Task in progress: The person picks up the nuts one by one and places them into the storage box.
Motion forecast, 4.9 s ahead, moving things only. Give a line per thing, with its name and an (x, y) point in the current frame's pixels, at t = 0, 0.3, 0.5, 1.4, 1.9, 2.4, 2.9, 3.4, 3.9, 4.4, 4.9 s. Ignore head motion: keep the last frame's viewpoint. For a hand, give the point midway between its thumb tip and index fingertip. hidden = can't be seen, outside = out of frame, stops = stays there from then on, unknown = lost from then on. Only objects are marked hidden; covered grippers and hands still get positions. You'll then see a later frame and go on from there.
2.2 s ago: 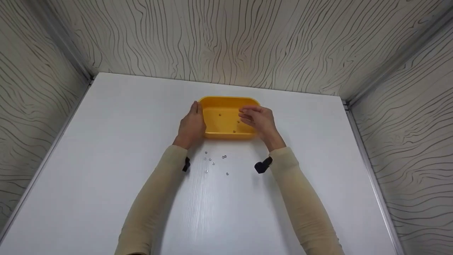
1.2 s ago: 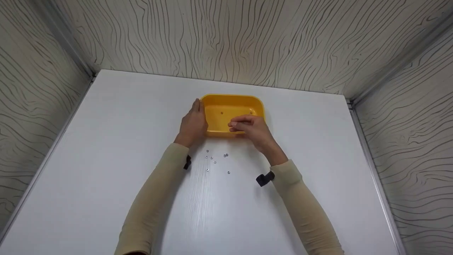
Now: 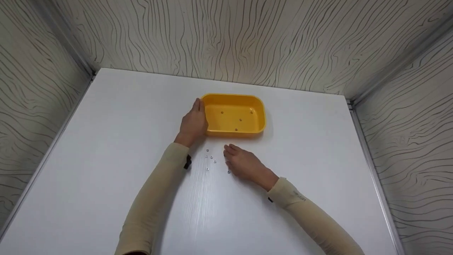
right hand: (231, 163) (234, 163) (239, 164) (241, 168) (240, 168) (240, 164) (241, 156) (241, 145) (241, 129) (243, 119) (245, 117)

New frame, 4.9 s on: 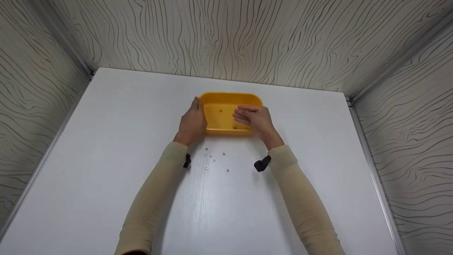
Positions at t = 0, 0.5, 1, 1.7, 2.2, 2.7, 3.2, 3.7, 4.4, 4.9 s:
right hand: (243, 115) (247, 112) (248, 112) (242, 125) (234, 151) (226, 163) (228, 162) (231, 166) stops

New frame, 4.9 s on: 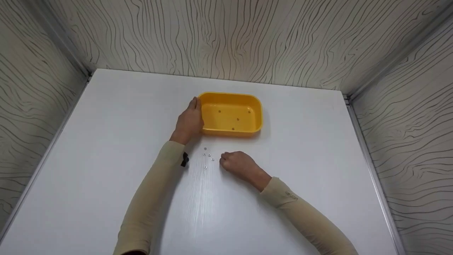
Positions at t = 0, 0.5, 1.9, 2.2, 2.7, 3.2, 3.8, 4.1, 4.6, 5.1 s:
right hand: (232, 166) (232, 167) (238, 141) (240, 131) (242, 122) (243, 113) (247, 110) (249, 110) (247, 117) (237, 134)

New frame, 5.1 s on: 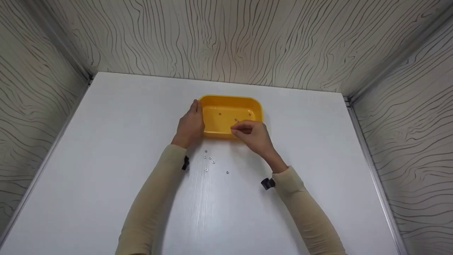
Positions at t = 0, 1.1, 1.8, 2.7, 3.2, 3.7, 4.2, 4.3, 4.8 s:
right hand: (237, 137) (230, 179) (234, 185) (235, 187) (233, 183) (231, 177) (235, 164) (236, 161) (242, 136)

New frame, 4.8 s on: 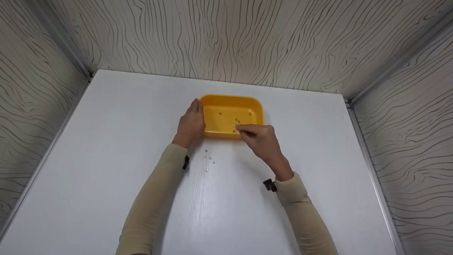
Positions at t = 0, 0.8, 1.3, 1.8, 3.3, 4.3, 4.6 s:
left hand: (206, 113) (207, 113) (207, 113) (206, 111) (206, 149) (210, 173) (210, 176)
right hand: (243, 136) (246, 119) (247, 117) (249, 118) (263, 114) stops

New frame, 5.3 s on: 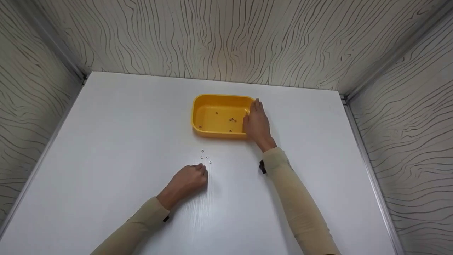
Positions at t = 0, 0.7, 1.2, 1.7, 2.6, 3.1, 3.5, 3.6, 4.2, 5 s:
small silver hex nut: hidden hidden hidden hidden hidden (217, 110) (215, 112) (215, 112) (228, 131) (228, 131)
left hand: (205, 178) (210, 173) (217, 168) (227, 154) (228, 128) (223, 115) (221, 114) (221, 113) (218, 110) (216, 132)

